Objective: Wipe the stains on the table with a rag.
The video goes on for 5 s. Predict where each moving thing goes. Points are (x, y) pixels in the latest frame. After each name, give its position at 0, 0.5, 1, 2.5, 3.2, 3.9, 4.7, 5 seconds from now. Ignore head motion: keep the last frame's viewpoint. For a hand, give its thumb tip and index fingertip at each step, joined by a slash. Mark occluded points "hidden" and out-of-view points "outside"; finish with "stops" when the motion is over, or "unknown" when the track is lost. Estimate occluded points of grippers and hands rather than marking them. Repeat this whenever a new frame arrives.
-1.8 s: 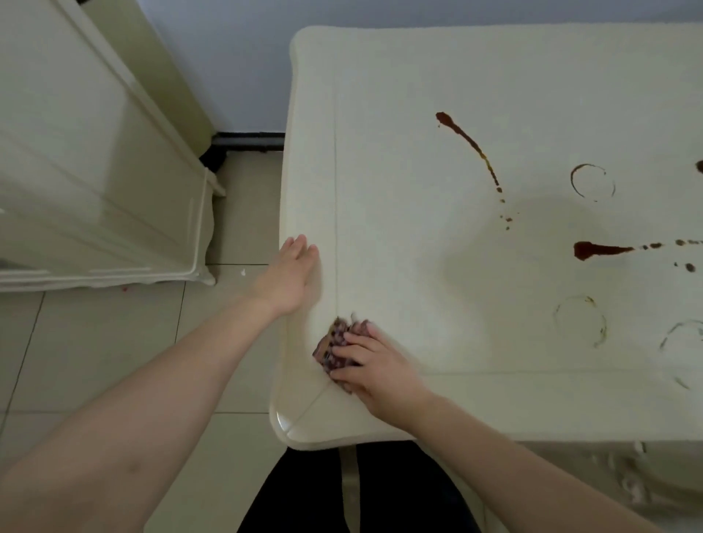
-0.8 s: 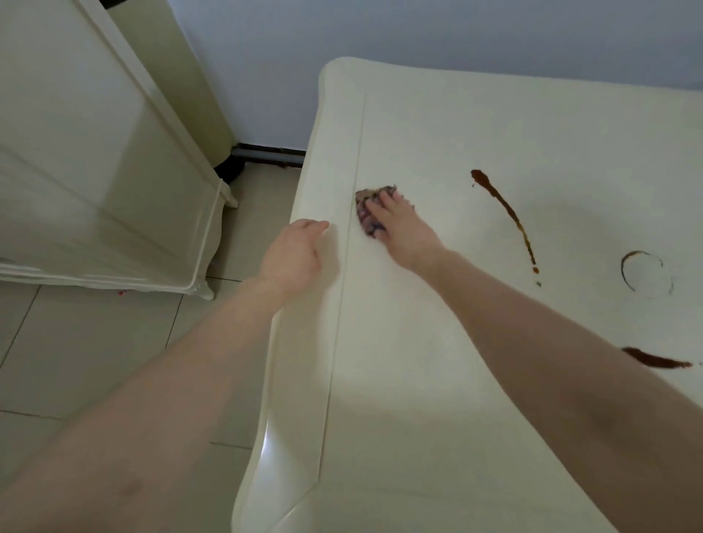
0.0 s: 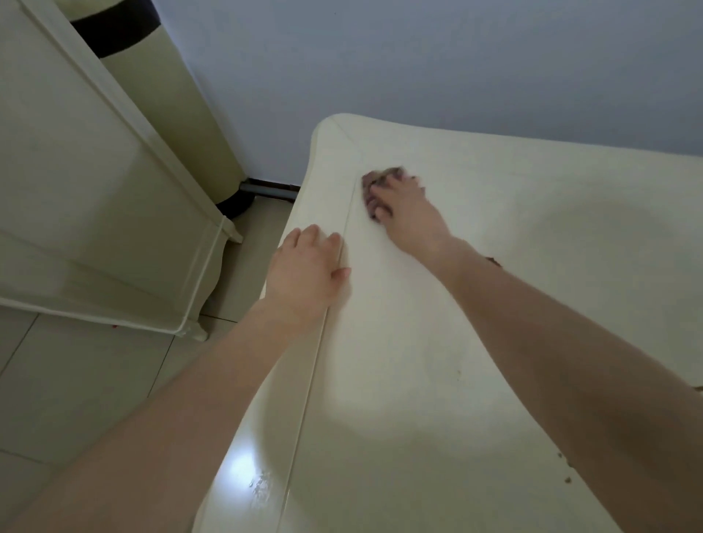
small purple-brown patterned rag: (384, 190) (391, 199) (453, 235) (437, 452) outside (440, 524) outside outside
left hand: (340, 268)/(330, 247) (383, 276)/(365, 225) (381, 273)/(367, 231) (364, 419)/(370, 384) outside/(412, 532) outside/(465, 523) outside outside
right hand: (377, 222)/(370, 208) (387, 224)/(383, 219) (447, 269)/(439, 248) (465, 437)/(453, 421) outside/(544, 495) outside/(542, 492) outside/(551, 524) outside/(563, 525)

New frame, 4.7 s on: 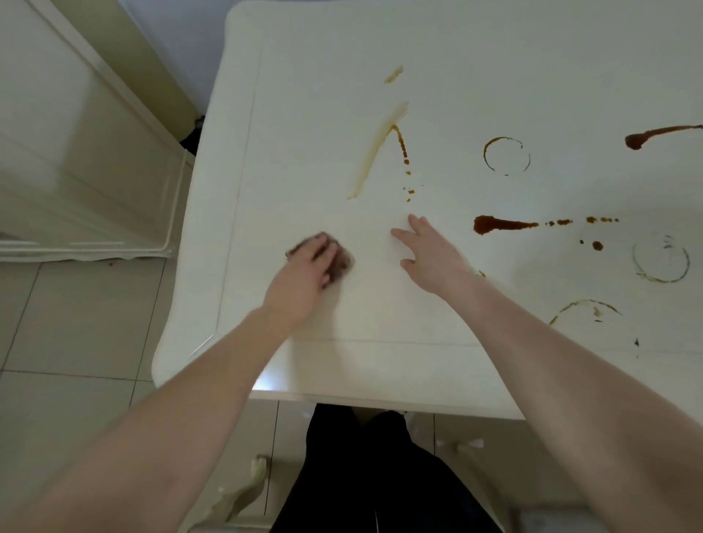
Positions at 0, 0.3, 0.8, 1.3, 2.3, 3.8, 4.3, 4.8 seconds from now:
small purple-brown patterned rag: (323, 257) (365, 284) (375, 200) (354, 133) (374, 98) (415, 101) (400, 27) (404, 160)
left hand: (325, 270)/(336, 240) (357, 298)/(374, 274) (378, 212)/(384, 198) (362, 154)/(374, 142) (366, 106)/(381, 94) (416, 106)/(428, 102) (395, 39)/(409, 25) (393, 166)/(421, 154)
right hand: (409, 255)/(396, 223) (413, 248)/(401, 218) (446, 179)/(426, 151) (449, 137)/(433, 118) (431, 134)/(430, 107) (458, 110)/(446, 84) (460, 111)/(446, 84) (446, 121)/(436, 97)

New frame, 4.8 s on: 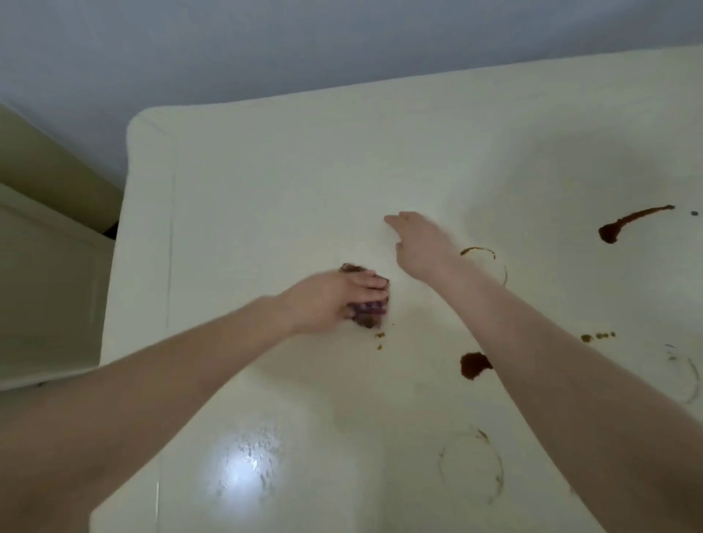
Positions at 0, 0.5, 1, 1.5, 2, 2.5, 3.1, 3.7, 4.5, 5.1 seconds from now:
small purple-brown patterned rag: (366, 296) (406, 372) (384, 436) (353, 434) (387, 498) (415, 501) outside outside (504, 364) (562, 357)
left hand: (355, 305)/(384, 286) (397, 389)/(425, 356) (287, 373)/(298, 328) (277, 412)/(283, 372) (345, 513)/(314, 454) (344, 508)/(311, 448) (340, 510)/(313, 455) (303, 523)/(314, 464) (373, 438)/(377, 398) (426, 422)/(419, 377)
right hand: (406, 242)/(390, 211) (431, 332)/(407, 299) (399, 440)/(365, 431) (371, 456)/(341, 442) (390, 512)/(383, 516) (424, 532)/(399, 520) outside outside/(409, 527) (516, 370)/(493, 350) (543, 383)/(529, 372)

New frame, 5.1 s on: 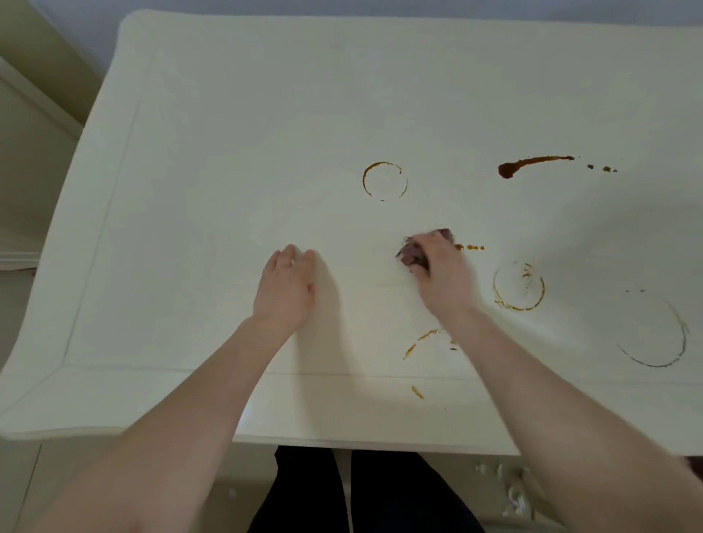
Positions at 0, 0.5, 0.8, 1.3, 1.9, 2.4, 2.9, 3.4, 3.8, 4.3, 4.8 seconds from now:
small purple-brown patterned rag: (423, 248) (427, 261) (370, 269) (406, 281) (442, 283) (419, 287) (389, 348) (433, 321) (447, 321) (394, 258) (437, 261)
left hand: (302, 283)/(308, 251) (309, 272)/(313, 249) (357, 269)/(362, 242) (393, 297)/(397, 273) (430, 288)/(444, 264) (407, 304)/(422, 275) (375, 360)/(388, 326) (429, 338)/(444, 305) (431, 329)/(447, 299) (382, 271)/(388, 244) (418, 251)/(435, 233)
right hand: (404, 268)/(395, 258) (423, 266)/(417, 254) (385, 259)/(379, 251) (476, 243)/(472, 222) (493, 254)/(474, 223) (512, 286)/(496, 253) (501, 381)/(505, 348) (523, 393)/(518, 355) (542, 396)/(522, 357) (540, 320)/(520, 288) (519, 289)/(501, 260)

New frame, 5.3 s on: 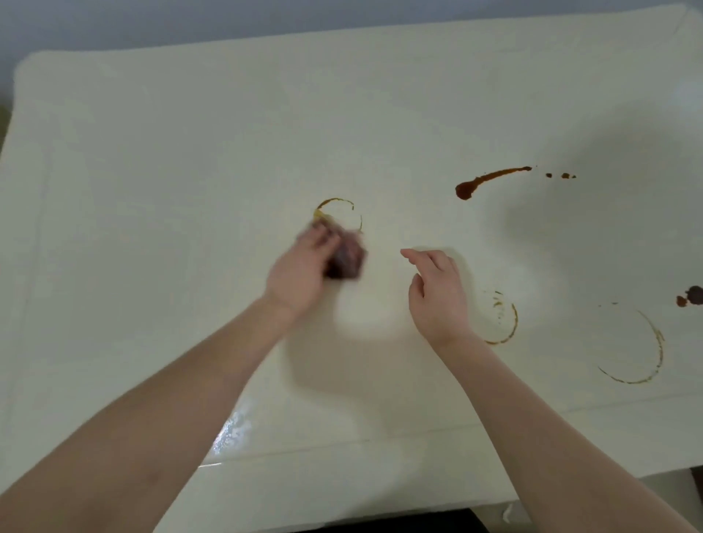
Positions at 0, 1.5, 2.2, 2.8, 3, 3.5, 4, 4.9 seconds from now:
small purple-brown patterned rag: (339, 251) (347, 236) (355, 114) (309, 89) (250, 110) (300, 67) (358, 63) (382, 191)
left hand: (323, 256)/(336, 229) (297, 235)/(297, 202) (248, 160)/(252, 143) (236, 157)/(247, 136) (236, 156)/(246, 139) (237, 156)/(247, 131) (258, 148)/(247, 137) (328, 195)/(315, 173)
right hand: (426, 280)/(406, 251) (351, 249)/(335, 218) (353, 128)/(353, 103) (308, 106)/(306, 77) (259, 127)/(242, 104) (293, 85)/(287, 59) (359, 78)/(360, 54) (411, 194)/(392, 187)

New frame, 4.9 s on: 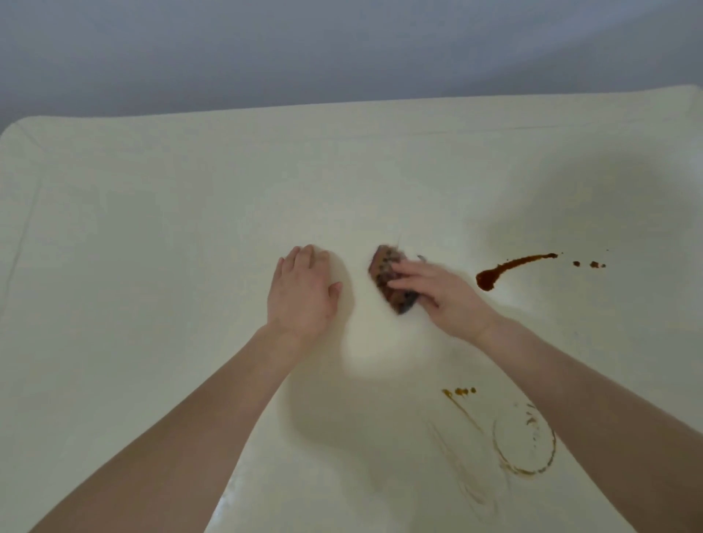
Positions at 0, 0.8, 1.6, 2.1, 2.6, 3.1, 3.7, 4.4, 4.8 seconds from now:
small purple-brown patterned rag: (394, 278) (464, 385) (423, 523) (466, 512) outside outside outside (503, 441) (579, 364)
left hand: (335, 283)/(321, 256) (386, 459)/(360, 401) (388, 499)/(361, 432) outside/(327, 525) outside outside outside (414, 464)/(403, 414) (392, 480)/(406, 410)
right hand: (427, 284)/(406, 273) (472, 401)/(446, 367) outside outside/(452, 523) outside outside outside (493, 496)/(484, 487) (565, 387)/(558, 359)

